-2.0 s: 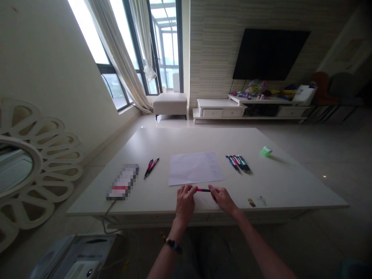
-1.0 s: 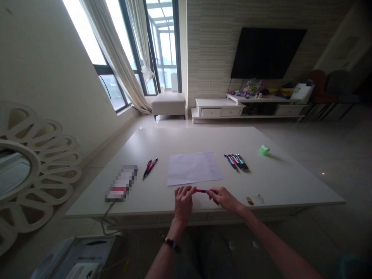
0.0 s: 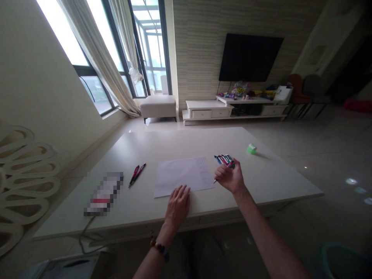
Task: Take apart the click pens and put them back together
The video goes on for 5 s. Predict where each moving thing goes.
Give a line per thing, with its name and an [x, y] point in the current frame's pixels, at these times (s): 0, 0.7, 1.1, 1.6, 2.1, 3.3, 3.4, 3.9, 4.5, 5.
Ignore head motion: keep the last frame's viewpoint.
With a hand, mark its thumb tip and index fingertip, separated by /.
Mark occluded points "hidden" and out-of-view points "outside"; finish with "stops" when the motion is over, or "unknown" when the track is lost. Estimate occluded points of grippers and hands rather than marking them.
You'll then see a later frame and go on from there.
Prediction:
pink click pen with black grip: [226, 170] [214, 173] [216, 179] [214, 178] [216, 178] [216, 164] stops
purple click pen (barrel): [140, 172] [140, 172] [140, 172] [140, 172] [140, 172] [140, 172] [140, 172] [150, 174] [162, 175] [179, 196]
right hand: [234, 160]/[230, 171] [205, 170]/[203, 176] [208, 179]/[206, 182] [207, 180]/[206, 184] [208, 179]/[206, 183] [220, 166]/[219, 160] [223, 173]/[223, 167] [223, 180]/[222, 175] [219, 182]/[218, 183] [190, 191]/[195, 202]

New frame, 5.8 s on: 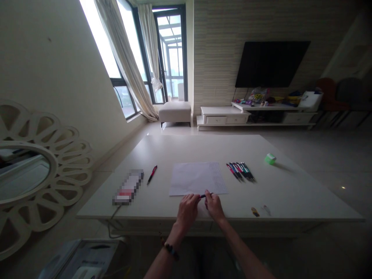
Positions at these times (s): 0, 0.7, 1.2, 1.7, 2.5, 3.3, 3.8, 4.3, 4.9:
purple click pen (barrel): [201, 197] [201, 197] [201, 198] [200, 196] [198, 196] [199, 190] stops
black pen grip section with tip: hidden hidden hidden hidden [206, 192] [213, 171] [225, 185] stops
left hand: [200, 199]/[202, 200] [200, 199]/[201, 199] [199, 199]/[201, 200] [199, 198]/[201, 199] [199, 198]/[200, 198] [201, 190]/[203, 193] stops
right hand: [205, 190]/[207, 204] [206, 193]/[207, 200] [206, 194]/[207, 197] [206, 194]/[206, 195] [207, 192]/[210, 189] [216, 171]/[218, 161] [225, 186]/[224, 178] [203, 181]/[201, 184] [230, 182]/[232, 188]

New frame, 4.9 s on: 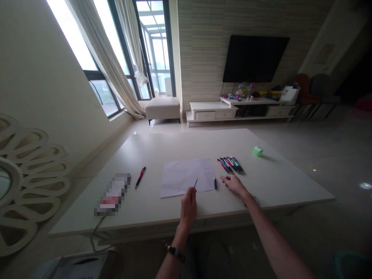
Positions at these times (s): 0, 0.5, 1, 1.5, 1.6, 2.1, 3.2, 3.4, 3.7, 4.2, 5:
purple click pen (barrel): [193, 191] [195, 191] [191, 193] [196, 188] [197, 188] [197, 188] [183, 187] [183, 186] [193, 191] stops
thin pen ink refill: [195, 184] [199, 184] [221, 184] [220, 184] [220, 184] [220, 184] [220, 183] [220, 183] [218, 174] [204, 177] [196, 187]
left hand: [195, 192]/[197, 196] [198, 194]/[200, 194] [195, 191]/[195, 188] [194, 181]/[191, 178] [182, 182]/[181, 181] [149, 196]/[147, 199] [186, 189]/[186, 187] [186, 190]/[187, 187] [192, 196]/[194, 193] [193, 196]/[195, 194] [193, 194]/[195, 191]
right hand: [222, 178]/[223, 185] [201, 186]/[198, 187] [226, 180]/[224, 182] [229, 178]/[226, 181] [233, 177]/[229, 181] [247, 180]/[243, 188] [220, 187]/[222, 187] [222, 188]/[224, 188] [217, 175]/[217, 178] [202, 180]/[200, 182] [196, 186]/[196, 190]

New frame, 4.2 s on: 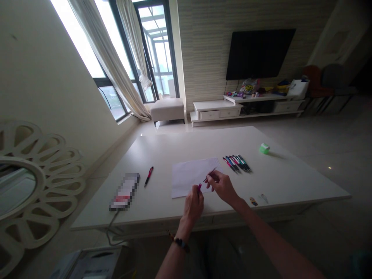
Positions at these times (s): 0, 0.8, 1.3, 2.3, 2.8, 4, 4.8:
purple click pen (barrel): [199, 188] [198, 188] [187, 189] [192, 189] stops
thin pen ink refill: [210, 174] [202, 184] [189, 179] [195, 179] stops
left hand: [200, 192]/[201, 191] [200, 191]/[201, 188] [190, 186]/[191, 187] [194, 187]/[195, 188] stops
right hand: [208, 177]/[206, 179] [202, 183]/[202, 187] [229, 186]/[226, 179] [216, 176]/[215, 176] [202, 170]/[202, 169] [200, 171]/[200, 171] [200, 173]/[199, 172]

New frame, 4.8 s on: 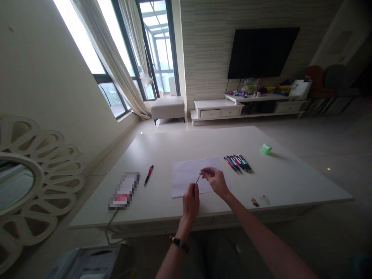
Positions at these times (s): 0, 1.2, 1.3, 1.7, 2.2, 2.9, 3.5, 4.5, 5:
purple click pen (barrel): [195, 188] [194, 189] [194, 188] [194, 189] [197, 187] [201, 189] [203, 191] [205, 193] [197, 188]
black pen grip section with tip: hidden [208, 168] [206, 170] [201, 173] hidden hidden hidden hidden hidden
left hand: [197, 187]/[198, 189] [197, 187]/[198, 188] [197, 187]/[198, 188] [197, 187]/[198, 187] [200, 190]/[200, 188] [203, 192]/[203, 190] [205, 193]/[205, 192] [207, 196]/[207, 196] [197, 185]/[200, 185]
right hand: [201, 172]/[201, 171] [209, 167]/[206, 169] [208, 167]/[205, 168] [202, 173]/[200, 175] [201, 184]/[203, 187] [207, 183]/[211, 191] [210, 184]/[214, 193] [212, 189]/[216, 199] [216, 203]/[215, 189]

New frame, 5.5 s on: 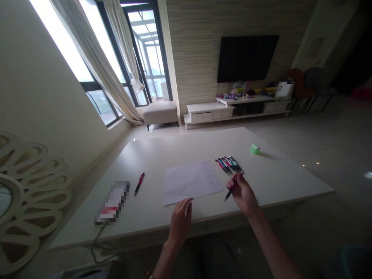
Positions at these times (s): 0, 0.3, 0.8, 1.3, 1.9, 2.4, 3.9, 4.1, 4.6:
purple click pen (barrel): [234, 186] [228, 181] [222, 177] [226, 169] [221, 173] [224, 179] [243, 161] [242, 163] [237, 164]
left hand: [192, 205]/[194, 199] [178, 201]/[181, 192] [178, 201]/[181, 193] [179, 201]/[182, 192] [179, 201]/[182, 192] [179, 201]/[182, 192] [178, 202]/[181, 193] [177, 202]/[181, 193] [149, 187]/[146, 184]
right hand: [238, 175]/[233, 180] [234, 167]/[234, 178] [222, 166]/[215, 173] [230, 161]/[225, 171] [213, 171]/[210, 175] [214, 180]/[213, 184] [242, 162]/[243, 156] [240, 164]/[240, 162] [250, 175]/[249, 172]

